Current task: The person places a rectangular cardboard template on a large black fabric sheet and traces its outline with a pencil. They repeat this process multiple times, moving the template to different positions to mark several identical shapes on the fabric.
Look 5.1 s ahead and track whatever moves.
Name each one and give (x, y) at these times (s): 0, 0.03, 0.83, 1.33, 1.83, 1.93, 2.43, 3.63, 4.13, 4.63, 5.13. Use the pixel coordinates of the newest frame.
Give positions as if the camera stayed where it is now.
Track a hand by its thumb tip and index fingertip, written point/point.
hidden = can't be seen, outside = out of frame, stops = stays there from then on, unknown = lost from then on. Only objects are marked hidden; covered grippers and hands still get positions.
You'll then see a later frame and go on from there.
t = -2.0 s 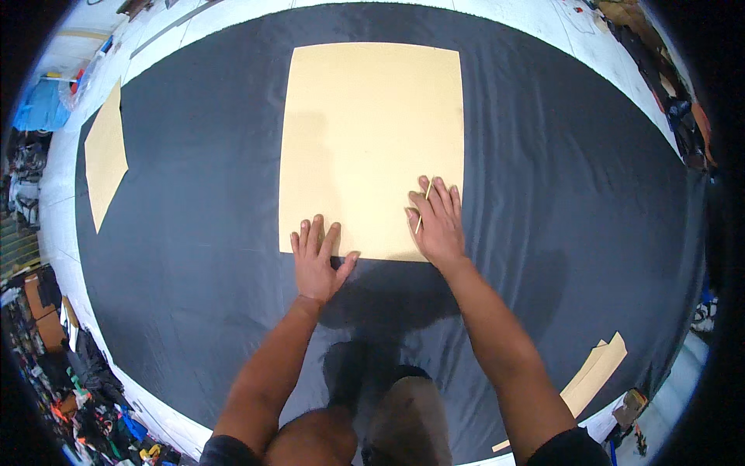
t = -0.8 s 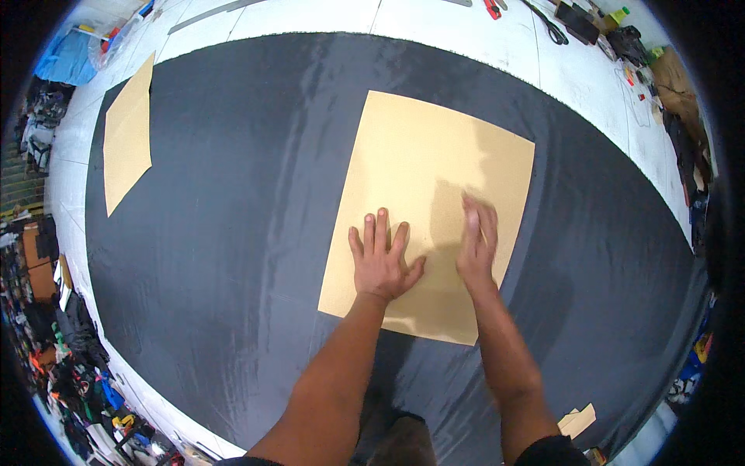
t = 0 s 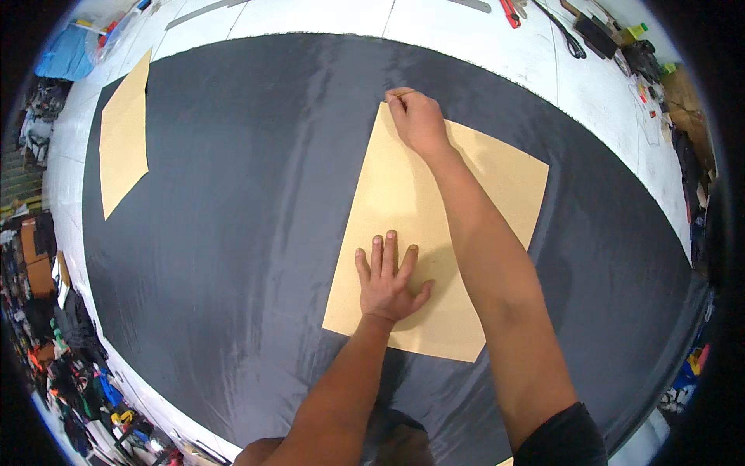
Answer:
thin yellow pencil: (396, 96) (397, 96) (501, 134) (547, 158) (559, 164) (555, 164) (558, 173) (516, 273) (488, 338) (475, 362) (500, 296)
left hand: (427, 283)/(413, 248) (427, 283)/(413, 248) (423, 286)/(409, 248) (422, 284)/(407, 247) (418, 281)/(404, 246) (418, 281)/(404, 246) (416, 282)/(402, 245) (409, 273)/(395, 237) stops
right hand: (392, 96)/(390, 96) (393, 96)/(391, 96) (487, 130)/(485, 129) (534, 152)/(532, 150) (546, 160)/(545, 160) (548, 161)/(546, 161) (551, 167)/(549, 165) (514, 269)/(519, 258) (486, 334)/(491, 323) (472, 362)/(474, 351) (499, 295)/(502, 285)

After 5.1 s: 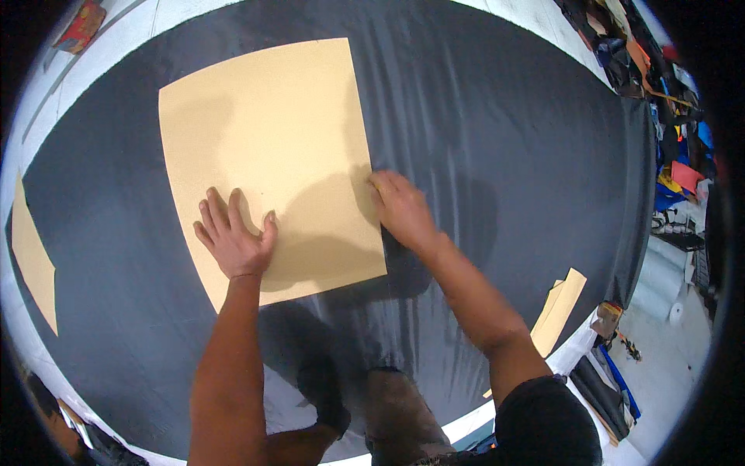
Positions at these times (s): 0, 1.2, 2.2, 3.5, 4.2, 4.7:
rectangular cardboard template: (272, 170) (272, 170) (271, 179) (309, 317) (393, 355) (393, 355)
thin yellow pencil: (376, 191) (361, 79) (430, 354) (420, 336) (431, 335) (427, 384)
left hand: (267, 215)/(233, 190) (269, 219)/(236, 192) (256, 218)/(221, 193) (364, 362)/(337, 344) (277, 456)/(255, 450) (284, 437)/(254, 433)
right hand: (374, 191)/(373, 179) (362, 81)/(360, 71) (418, 356)/(424, 346) (411, 342)/(416, 330) (421, 339)/(428, 327) (424, 388)/(425, 374)

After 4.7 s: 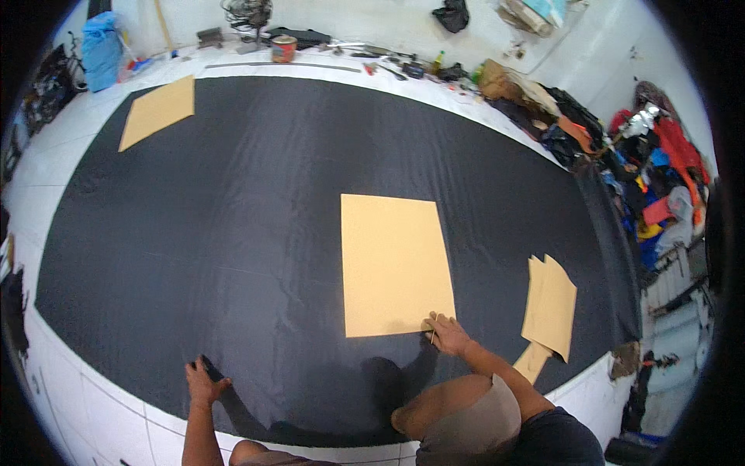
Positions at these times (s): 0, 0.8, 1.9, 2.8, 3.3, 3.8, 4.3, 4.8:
rectangular cardboard template: (396, 266) (396, 266) (396, 266) (407, 282) (445, 316) (466, 339) (451, 352) (453, 353)
thin yellow pencil: (433, 332) (545, 383) hidden (454, 343) (492, 361) (500, 373) (494, 379) (527, 367)
left hand: (231, 384)/(200, 357) (215, 362)/(184, 333) (282, 447)/(261, 427) (330, 431)/(326, 405) (340, 435)/(330, 408) (355, 429)/(349, 405) (341, 423)/(335, 399) (364, 406)/(352, 383)
right hand: (430, 333)/(431, 317) (542, 383)/(547, 383) (534, 340)/(536, 331) (452, 349)/(447, 334) (488, 372)/(488, 358) (495, 387)/(496, 369) (491, 391)/(490, 376) (519, 377)/(520, 363)

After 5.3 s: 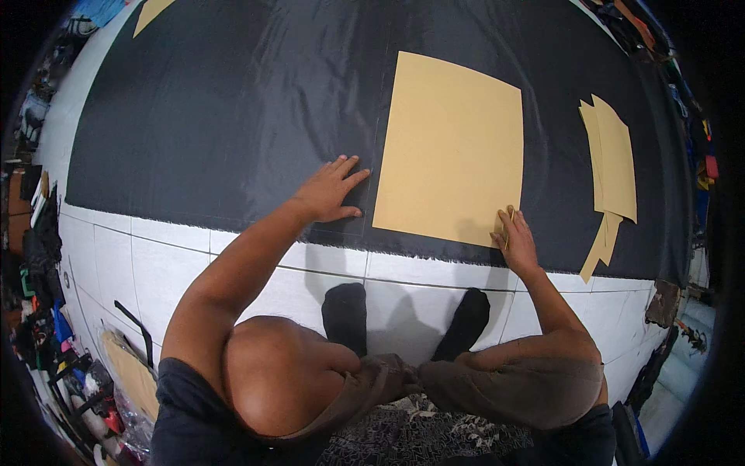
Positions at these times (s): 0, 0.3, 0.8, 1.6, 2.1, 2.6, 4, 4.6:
right hand: (494, 234)/(501, 211) (489, 241)/(495, 217) stops

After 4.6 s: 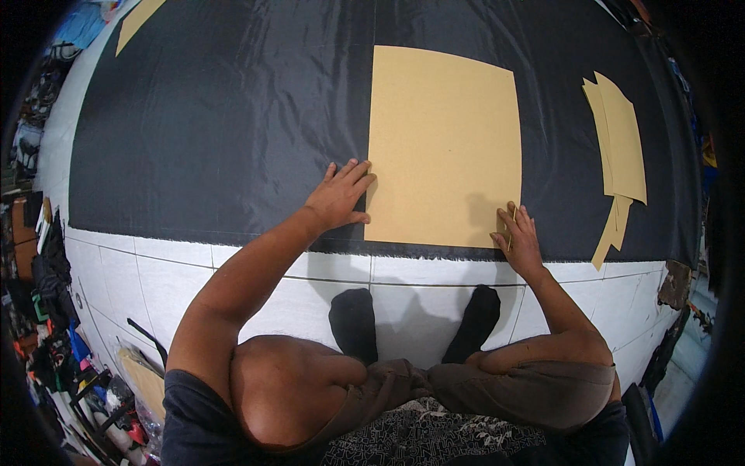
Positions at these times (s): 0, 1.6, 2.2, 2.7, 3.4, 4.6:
thin yellow pencil: (512, 226) (520, 222) (521, 223) (520, 218) (519, 222) (394, 43)
left hand: (366, 221)/(372, 175) (366, 222)/(374, 174) (365, 221)/(373, 174) (364, 220)/(377, 169) (399, 185)/(405, 146) (411, 170)/(429, 133)
right hand: (494, 237)/(500, 210) (507, 228)/(513, 207) (508, 227)/(513, 206) (508, 225)/(513, 206) (506, 231)/(510, 211) (383, 43)/(386, 46)

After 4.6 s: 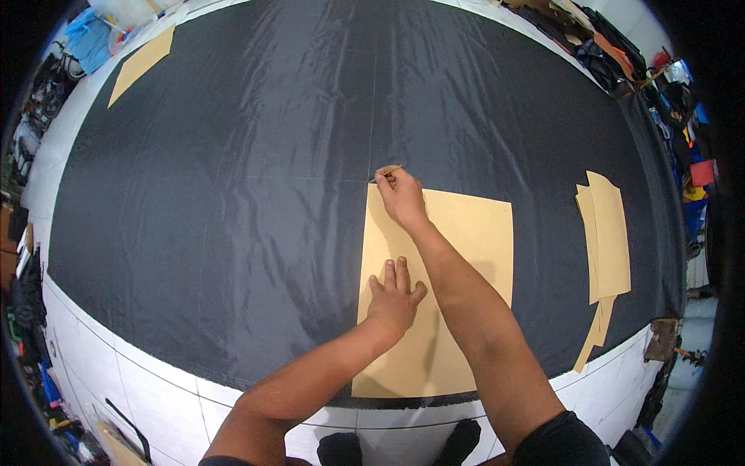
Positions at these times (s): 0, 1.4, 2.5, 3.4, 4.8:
thin yellow pencil: (389, 174) (460, 189) (521, 201) (517, 233) hidden
left hand: (398, 318)/(418, 279) (390, 331)/(416, 280) (383, 340)/(417, 278) (381, 339)/(416, 278) (368, 335)/(407, 269)
right hand: (378, 175)/(379, 175) (456, 189)/(458, 187) (512, 197)/(510, 200) (512, 228)/(513, 226) (503, 309)/(502, 301)

